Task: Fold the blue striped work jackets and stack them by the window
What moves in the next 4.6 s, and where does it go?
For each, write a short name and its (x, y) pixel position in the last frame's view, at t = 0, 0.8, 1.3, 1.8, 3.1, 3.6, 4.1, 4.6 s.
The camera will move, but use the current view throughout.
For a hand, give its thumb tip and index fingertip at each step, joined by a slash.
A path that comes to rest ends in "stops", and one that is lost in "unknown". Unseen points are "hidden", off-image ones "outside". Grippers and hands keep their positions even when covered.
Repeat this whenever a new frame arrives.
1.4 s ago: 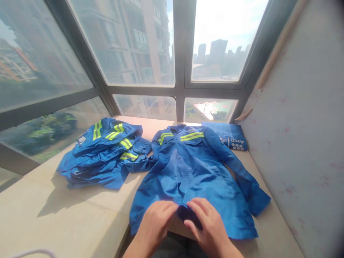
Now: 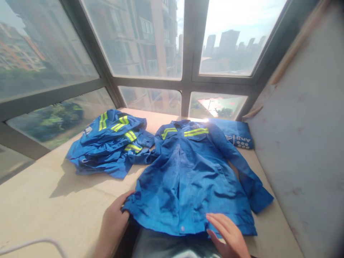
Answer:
blue work jacket with yellow stripes: (182, 171) (181, 170) (183, 169) (183, 168) (182, 162) (180, 131) (176, 94) (182, 154)
left hand: (125, 210)/(134, 193) (119, 202)/(122, 187) (117, 214)/(123, 198) unknown
right hand: (212, 230)/(206, 218) (245, 238)/(234, 228) (259, 225)/(256, 212) (254, 227)/(250, 210) (242, 147)/(240, 147) unknown

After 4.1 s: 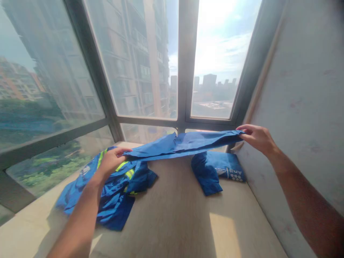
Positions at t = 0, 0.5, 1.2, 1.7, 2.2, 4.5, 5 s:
blue work jacket with yellow stripes: (180, 145) (186, 194) (186, 202) (186, 198) (185, 196) (183, 199) (181, 199)
left hand: (129, 155)/(132, 151) (127, 256)/(136, 245) (141, 251)/(150, 242) (180, 245)/(187, 235) outside/(188, 256) unknown
right hand: (237, 136)/(236, 135) (253, 237)/(246, 226) (246, 240)/(241, 235) (188, 209)/(189, 211) (187, 209)/(187, 213) (178, 172)/(177, 170) (177, 169)/(176, 164)

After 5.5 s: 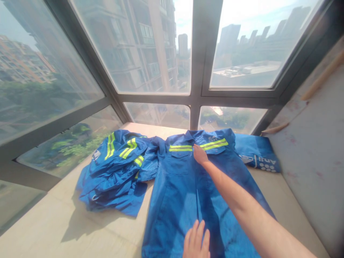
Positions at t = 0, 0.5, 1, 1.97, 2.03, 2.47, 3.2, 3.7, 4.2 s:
blue work jacket with yellow stripes: (196, 186) (197, 190) (199, 191) (203, 189) (203, 188) (200, 183) (197, 179) (197, 179) (199, 181)
right hand: (194, 153)/(192, 149) (192, 166)/(193, 157) (193, 181)/(196, 170) (257, 224)/(248, 217) (257, 213)/(251, 216) (243, 151)/(240, 147) (240, 131)/(238, 130) (260, 148)/(264, 146) (291, 151)/(289, 150)

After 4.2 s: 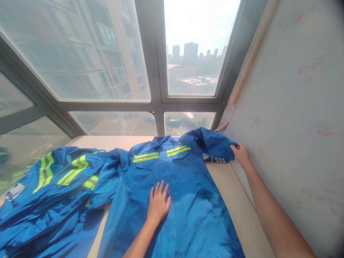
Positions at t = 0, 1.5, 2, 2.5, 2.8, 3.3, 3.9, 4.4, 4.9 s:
blue work jacket with yellow stripes: (167, 190) (168, 196) stops
left hand: (167, 197)/(169, 184) (186, 235)/(185, 215) unknown
right hand: (231, 145)/(230, 145) (197, 151)/(195, 155) unknown

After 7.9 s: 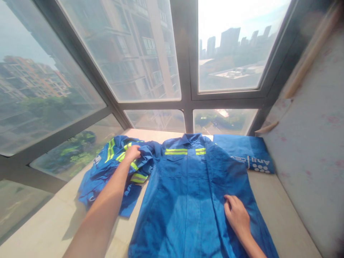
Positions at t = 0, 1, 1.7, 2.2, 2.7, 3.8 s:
blue work jacket with yellow stripes: (192, 188) (193, 193) (191, 198) (191, 200) (192, 200) (190, 189)
right hand: (228, 202)/(224, 197) (229, 202)/(225, 198) (182, 215)/(182, 205) (168, 244)/(163, 240) outside/(154, 256) (179, 171)/(177, 170)

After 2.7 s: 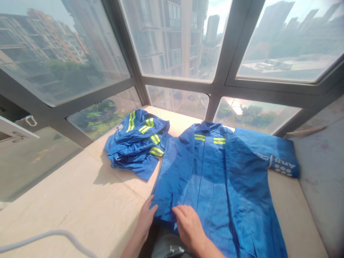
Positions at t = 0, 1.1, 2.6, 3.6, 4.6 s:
blue work jacket with yellow stripes: (206, 179) (204, 170) (205, 174) (206, 179) (205, 173)
left hand: (157, 205)/(156, 195) (170, 140)/(170, 138) (151, 200)/(151, 199) (160, 195)/(162, 185) (171, 186)/(173, 173)
right hand: (180, 219)/(171, 212) (195, 153)/(193, 152) (179, 212)/(180, 204) (180, 199)/(174, 195) (170, 149)/(170, 143)

